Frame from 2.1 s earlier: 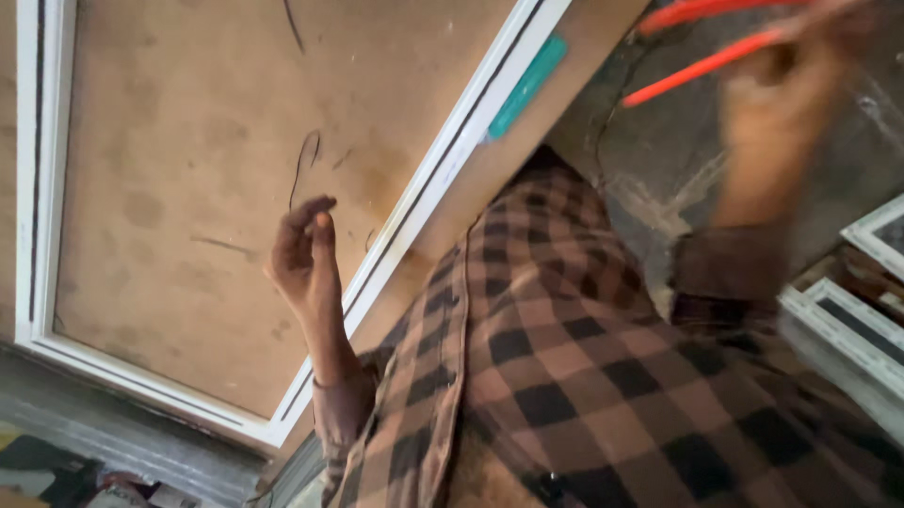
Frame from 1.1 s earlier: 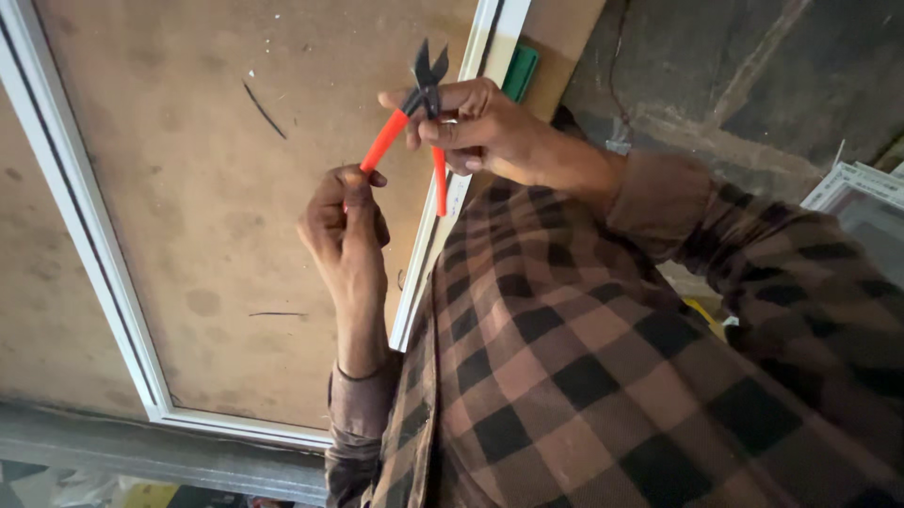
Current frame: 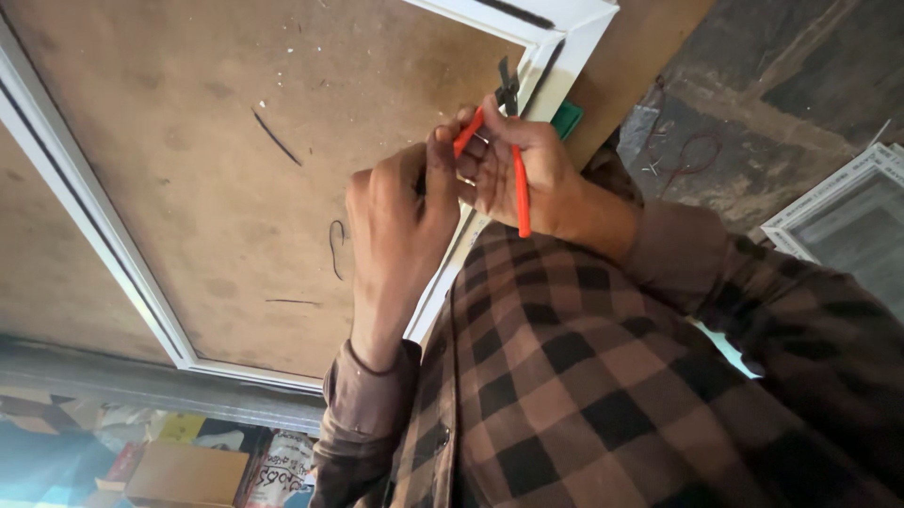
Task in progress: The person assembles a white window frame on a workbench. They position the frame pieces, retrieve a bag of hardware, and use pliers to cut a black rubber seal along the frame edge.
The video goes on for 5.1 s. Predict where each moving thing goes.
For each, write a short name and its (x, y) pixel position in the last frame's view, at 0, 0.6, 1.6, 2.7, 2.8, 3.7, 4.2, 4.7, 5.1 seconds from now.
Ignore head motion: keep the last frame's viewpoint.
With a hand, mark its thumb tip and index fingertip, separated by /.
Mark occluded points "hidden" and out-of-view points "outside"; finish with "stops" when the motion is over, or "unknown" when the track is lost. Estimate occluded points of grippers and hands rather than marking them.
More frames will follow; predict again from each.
orange-handled cutting pliers: (500, 138) (513, 126) (526, 114) (514, 128) (509, 128) (514, 127) (520, 126) stops
left hand: (443, 138)/(442, 165) (452, 135)/(435, 177) (492, 113)/(473, 150) (467, 146)/(434, 164) (473, 137)/(422, 121) (540, 113)/(487, 96) (547, 111)/(496, 99) stops
right hand: (492, 96)/(472, 121) (510, 84)/(483, 107) (538, 54)/(513, 101) (508, 93)/(518, 128) (500, 99)/(503, 124) (490, 133)/(465, 130) (497, 135)/(477, 138) (501, 129)/(479, 137) (518, 120)/(481, 143)

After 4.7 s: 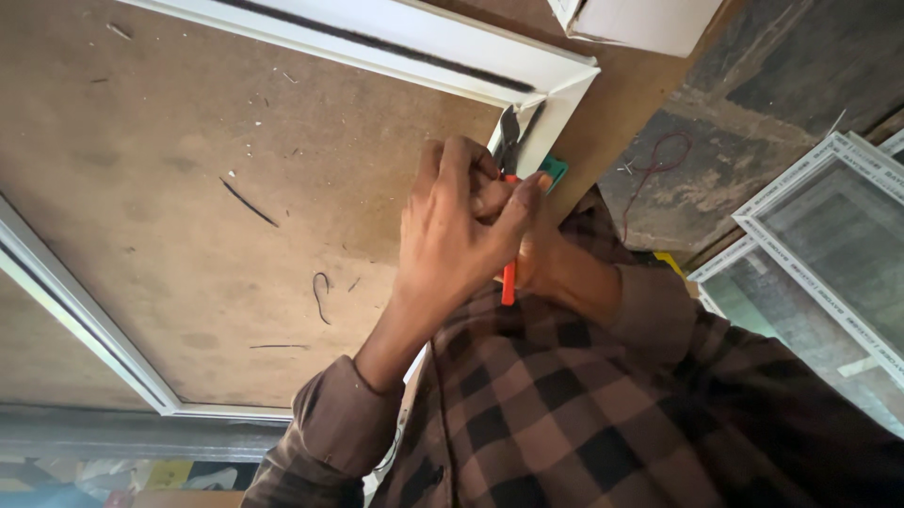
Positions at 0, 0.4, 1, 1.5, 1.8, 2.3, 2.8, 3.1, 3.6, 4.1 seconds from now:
orange-handled cutting pliers: (508, 183) (509, 184) (509, 182) (507, 178) (498, 173) (478, 182) (469, 193) (462, 188) (450, 187) (450, 193)
left hand: (539, 185)/(485, 169) (533, 183)/(486, 167) (539, 182)/(484, 170) (525, 185)/(482, 166) (522, 189)/(461, 131) (487, 253)/(457, 199) (498, 226)/(462, 193) (485, 213)/(471, 205) (460, 240)/(462, 238) (469, 229)/(462, 244)
right hand: (486, 181)/(463, 188) (503, 173)/(465, 195) (506, 175)/(473, 205) (509, 171)/(474, 187) (470, 179)/(450, 180) (448, 198)/(478, 204) (432, 159)/(472, 180) (440, 148)/(456, 166) (445, 177)/(397, 193) (417, 178)/(426, 184)

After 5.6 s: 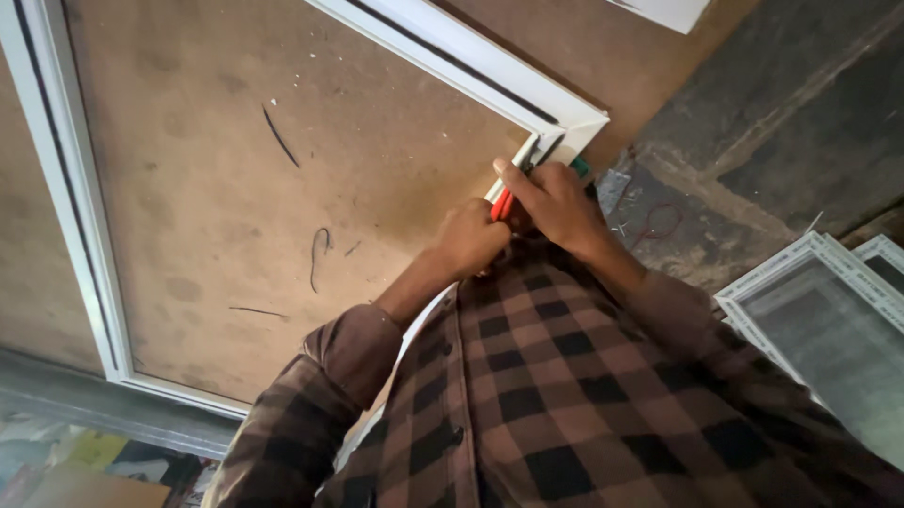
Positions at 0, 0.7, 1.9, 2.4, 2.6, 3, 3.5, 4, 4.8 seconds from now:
orange-handled cutting pliers: (508, 195) (483, 211) (533, 179) (523, 188) (518, 190) (521, 198) (530, 195) (551, 186) (508, 187)
left hand: (497, 229)/(496, 236) (474, 240)/(464, 222) (493, 197)/(484, 180) (495, 190)/(479, 176) (490, 178)/(472, 170) (502, 190)/(484, 173) (512, 174)/(490, 160) (534, 186)/(515, 166) (560, 266)/(499, 197)
right hand: (500, 167)/(519, 205) (482, 193)/(495, 225) (534, 159)/(497, 167) (529, 164)/(482, 156) (523, 155)/(481, 139) (514, 144)/(506, 151) (540, 126)/(516, 148) (568, 126)/(533, 177) (532, 114)/(527, 170)

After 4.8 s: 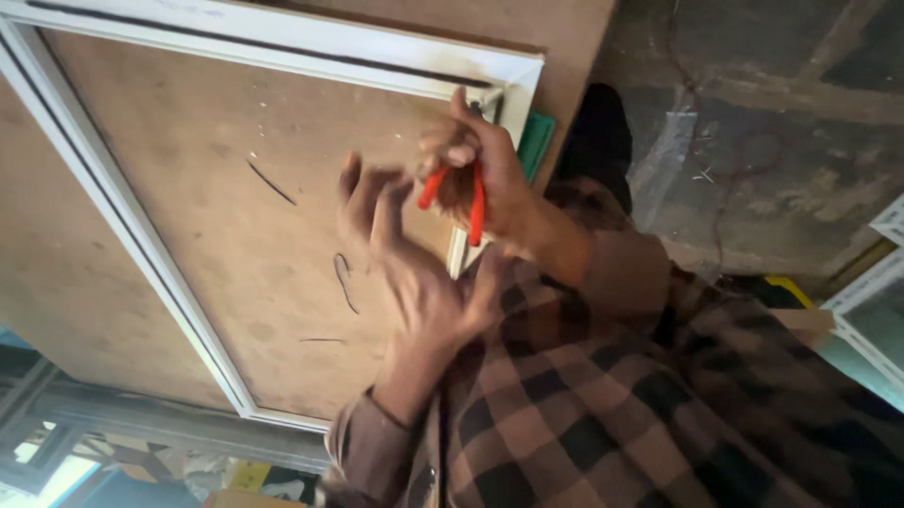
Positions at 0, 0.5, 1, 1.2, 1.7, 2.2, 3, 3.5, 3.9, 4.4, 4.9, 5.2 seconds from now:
orange-handled cutting pliers: (463, 167) (442, 146) (479, 168) (473, 149) (480, 149) (466, 155) (469, 203) (452, 200) (450, 190) (452, 194) (461, 150) (458, 180)
left hand: (489, 233)/(387, 179) (431, 176)/(392, 115) (454, 197)/(454, 134) (444, 212)/(425, 127) (425, 242)/(435, 181) (502, 125)/(499, 26) (379, 230)/(422, 176) (332, 193)/(301, 138) (402, 196)/(402, 159) (436, 184)/(448, 176) (417, 200)/(416, 161) (417, 266)/(376, 214)
right hand: (462, 84)/(477, 142) (452, 112)/(417, 145) (463, 210)/(483, 159) (405, 209)/(427, 178) (404, 228)/(401, 195) (424, 226)/(427, 220) (412, 249)/(426, 244) (406, 252)/(421, 249) (383, 267)/(379, 250) (387, 287)/(390, 282) (401, 207)/(411, 197) (444, 217)/(426, 203)

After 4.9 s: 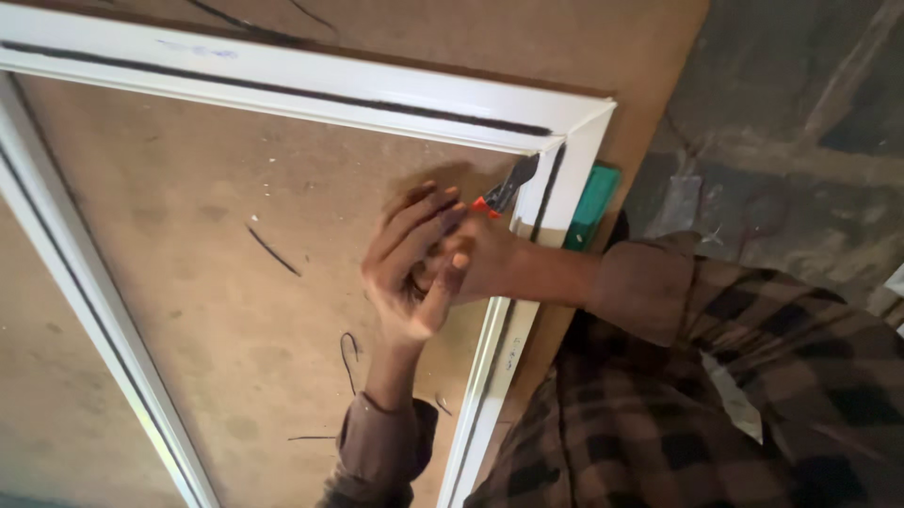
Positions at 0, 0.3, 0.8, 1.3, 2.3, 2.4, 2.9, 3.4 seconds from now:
orange-handled cutting pliers: (487, 207) (500, 237) outside outside (470, 455) (455, 479) (400, 483) (445, 334)
left hand: (453, 261)/(450, 216) (453, 343)/(402, 279) (404, 389)/(343, 359) (392, 394)/(346, 384) outside outside outside outside
right hand: (419, 272)/(432, 260) (482, 281)/(462, 265) outside (682, 1)/outside (463, 497)/(369, 403) outside/(343, 433) outside/(274, 466) (419, 335)/(324, 316)

